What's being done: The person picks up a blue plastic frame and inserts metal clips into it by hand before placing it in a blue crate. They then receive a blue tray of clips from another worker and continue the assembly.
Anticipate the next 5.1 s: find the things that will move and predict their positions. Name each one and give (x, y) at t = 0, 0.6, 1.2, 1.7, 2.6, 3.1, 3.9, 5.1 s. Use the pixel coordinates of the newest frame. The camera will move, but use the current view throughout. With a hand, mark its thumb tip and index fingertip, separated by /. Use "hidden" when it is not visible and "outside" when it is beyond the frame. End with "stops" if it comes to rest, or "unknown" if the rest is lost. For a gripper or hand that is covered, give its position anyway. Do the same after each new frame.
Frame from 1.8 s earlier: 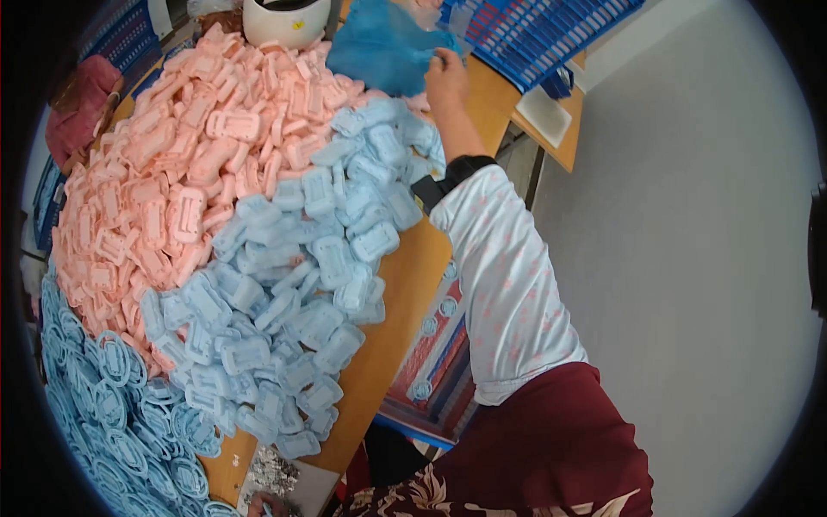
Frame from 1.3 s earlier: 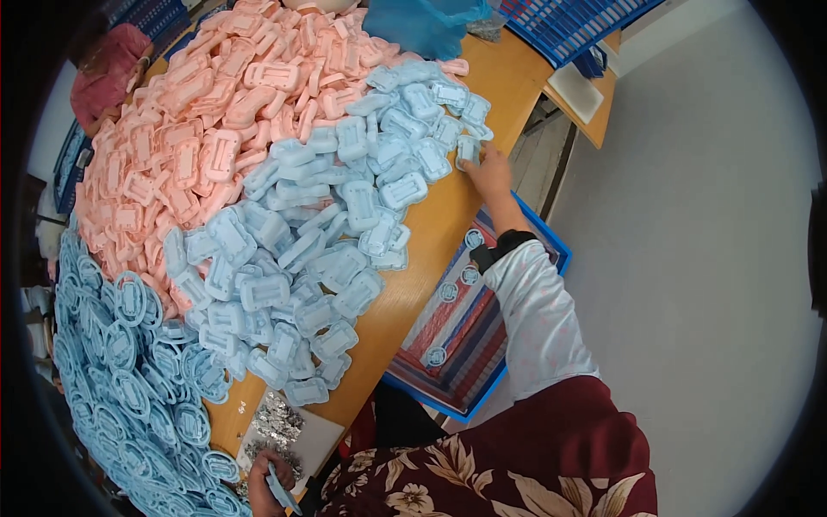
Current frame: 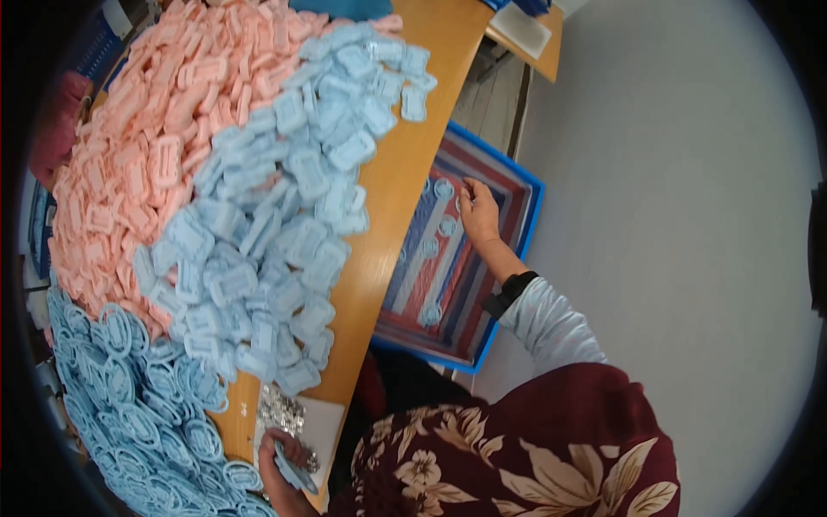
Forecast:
light blue ring-shaped plastic frame: (295, 469) (286, 479) (423, 368) (492, 102) (483, 81) (491, 79) (486, 79) (482, 204)
blue tray of loose metal clips: outside outside outside outside outside (529, 10) (533, 5) (551, 78)
metal tweezers: (467, 186) (473, 291) (551, 99) (579, 36) (554, 9) (547, 8) hidden hidden
left hand: (267, 438)/(279, 439) (256, 452)/(268, 449) (401, 308)/(411, 317) (497, 72)/(492, 79) (474, 66)/(469, 69) (483, 70)/(477, 72) (478, 71)/(473, 70) (468, 167)/(462, 179)
right hand: (465, 192)/(468, 181) (474, 295)/(477, 290) (551, 103)/(550, 101) (581, 41)/(581, 34) (548, 8)/(557, 6) (537, 13)/(546, 10) (543, 12)/(549, 13) (545, 39)/(540, 27)

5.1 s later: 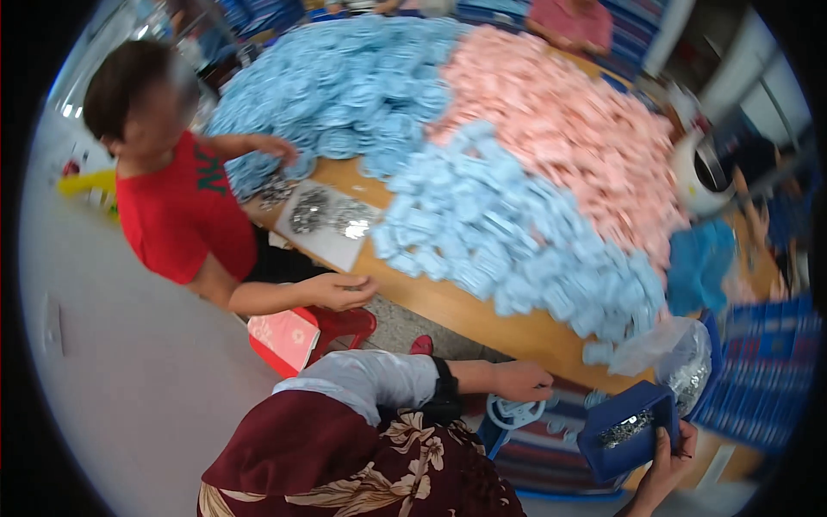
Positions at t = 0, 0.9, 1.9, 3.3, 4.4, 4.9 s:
light blue ring-shaped plastic frame: (516, 407) (350, 357) (335, 395) (307, 292) (295, 308) (293, 284)
blue tray of loose metal clips: (628, 430) (339, 153) hidden (203, 163) stops
blue tray with a bag of clips: (689, 368) (345, 100) hidden (212, 150) stops
left hand: (548, 394)/(538, 391) (349, 325)/(351, 337) (313, 371)/(327, 379) (301, 263)/(309, 274) (305, 288)/(309, 292) (303, 266)/(306, 274)
right hand: (663, 432)/(673, 426) (347, 125)/(353, 114) (369, 160)/(375, 160) (418, 279)/(419, 288) (408, 308)/(413, 319) (383, 279)/(391, 289)

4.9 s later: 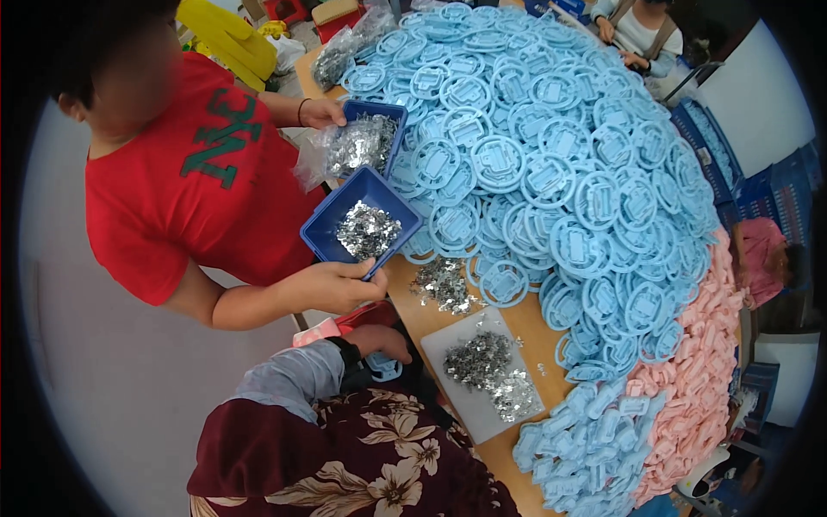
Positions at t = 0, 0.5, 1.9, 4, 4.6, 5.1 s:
light blue ring-shaped plastic frame: (384, 366) (362, 376) (368, 344) (364, 372) (370, 378) (378, 390)
left hand: (409, 362)/(401, 357) (396, 383)/(386, 380) (404, 342)/(416, 333) (464, 411)/(475, 417) (492, 479)/(496, 482) (494, 495)/(499, 497)
right hand: (486, 433)/(483, 436) (446, 455)/(446, 457) (368, 387)/(374, 373) (436, 446)/(435, 435) (400, 434)/(404, 428) (407, 433)/(406, 427)

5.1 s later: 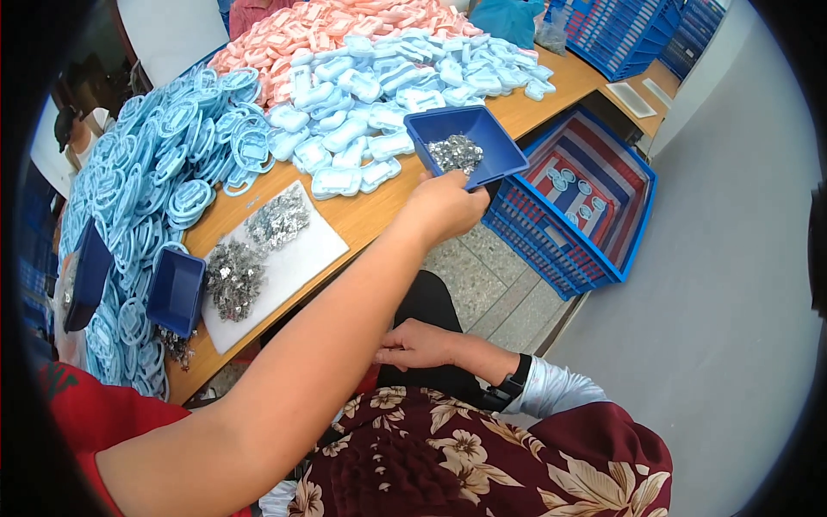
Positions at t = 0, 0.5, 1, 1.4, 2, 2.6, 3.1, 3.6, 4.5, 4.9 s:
light blue ring-shaped plastic frame: (330, 410) (340, 396) (350, 381) (356, 370) (378, 344) (380, 346) (385, 347) stops
left hand: (439, 190)/(447, 182) (402, 213)/(413, 212) (266, 221)/(277, 217) (216, 298)/(226, 296) (368, 319)/(371, 317) (370, 323)/(373, 320) (376, 324)/(377, 318) (383, 326)/(384, 319) (368, 316)/(380, 320) (372, 316)/(381, 318)
right hand: (374, 361)/(380, 362) (378, 372)/(380, 369) (374, 353)/(379, 352) (376, 357)/(374, 355) (399, 338)/(395, 343) (401, 342)/(394, 346) (405, 346)/(400, 350) unknown

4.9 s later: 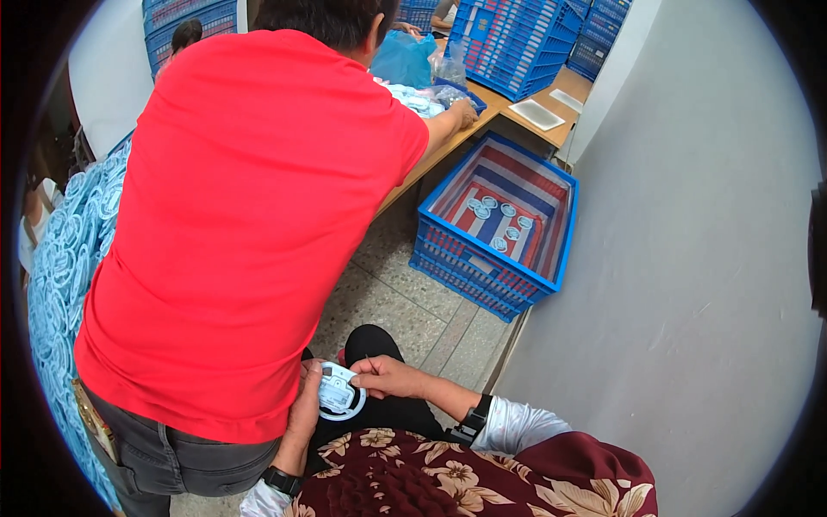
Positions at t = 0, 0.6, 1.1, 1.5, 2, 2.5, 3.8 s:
light blue ring-shaped plastic frame: (336, 390) (343, 384) (338, 401) (328, 403) (310, 406) (313, 402) (311, 396)
blue crate with striped lining: (498, 225) (498, 225) (498, 225) (498, 219) (485, 215) (479, 237) (452, 277)
metal tweezers: hidden (376, 347) (445, 290) (479, 260) (490, 260) hidden (459, 320)
left hand: (314, 366)/(324, 367) (319, 367)/(325, 362) (330, 390)/(332, 388) (322, 394)/(321, 393) (302, 398)/(304, 394) (311, 388)/(314, 390) (299, 381)/(296, 380)
right hand: (352, 381)/(348, 386) (360, 365)/(359, 368) (350, 365)/(353, 371) (475, 276)/(488, 256) (492, 273)/(502, 251) (498, 260)/(508, 244) (462, 336)/(470, 331)

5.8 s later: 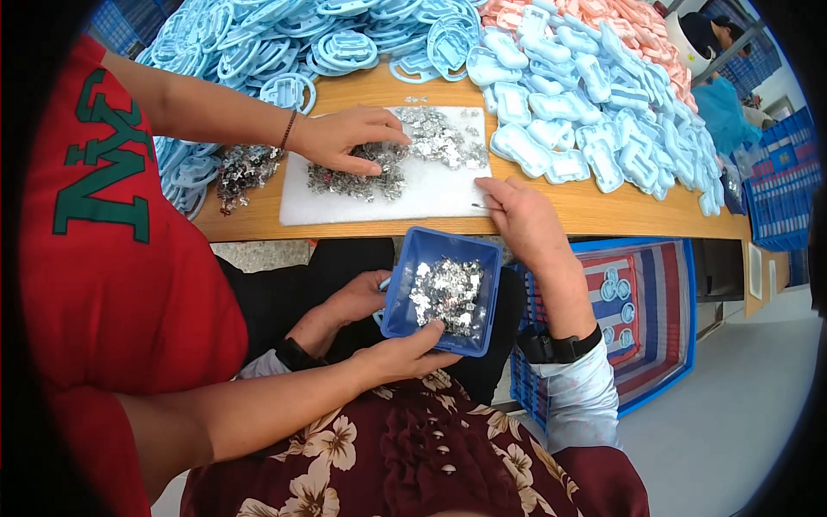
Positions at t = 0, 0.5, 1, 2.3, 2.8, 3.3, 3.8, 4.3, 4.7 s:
light blue ring-shaped plastic frame: (384, 300) (390, 304) (390, 305) (391, 304) (396, 290) (402, 301) stops
metal tweezers: (482, 206) (492, 156) (508, 147) (471, 138) (512, 129) (515, 149) (524, 161) (492, 139) (504, 165)
left hand: (431, 329)/(463, 329) (424, 327)/(460, 336) (429, 330)/(464, 338) (439, 313)/(471, 323) (436, 281)/(464, 288) (444, 274)/(479, 284) stops
right hand: (494, 205)/(486, 183) (495, 163)/(498, 153) (506, 156)/(507, 148) (480, 155)/(488, 148) (508, 150)/(512, 145) (532, 166)/(522, 167) (528, 175)/(527, 172) (496, 158)/(498, 154) (500, 187)/(505, 185)

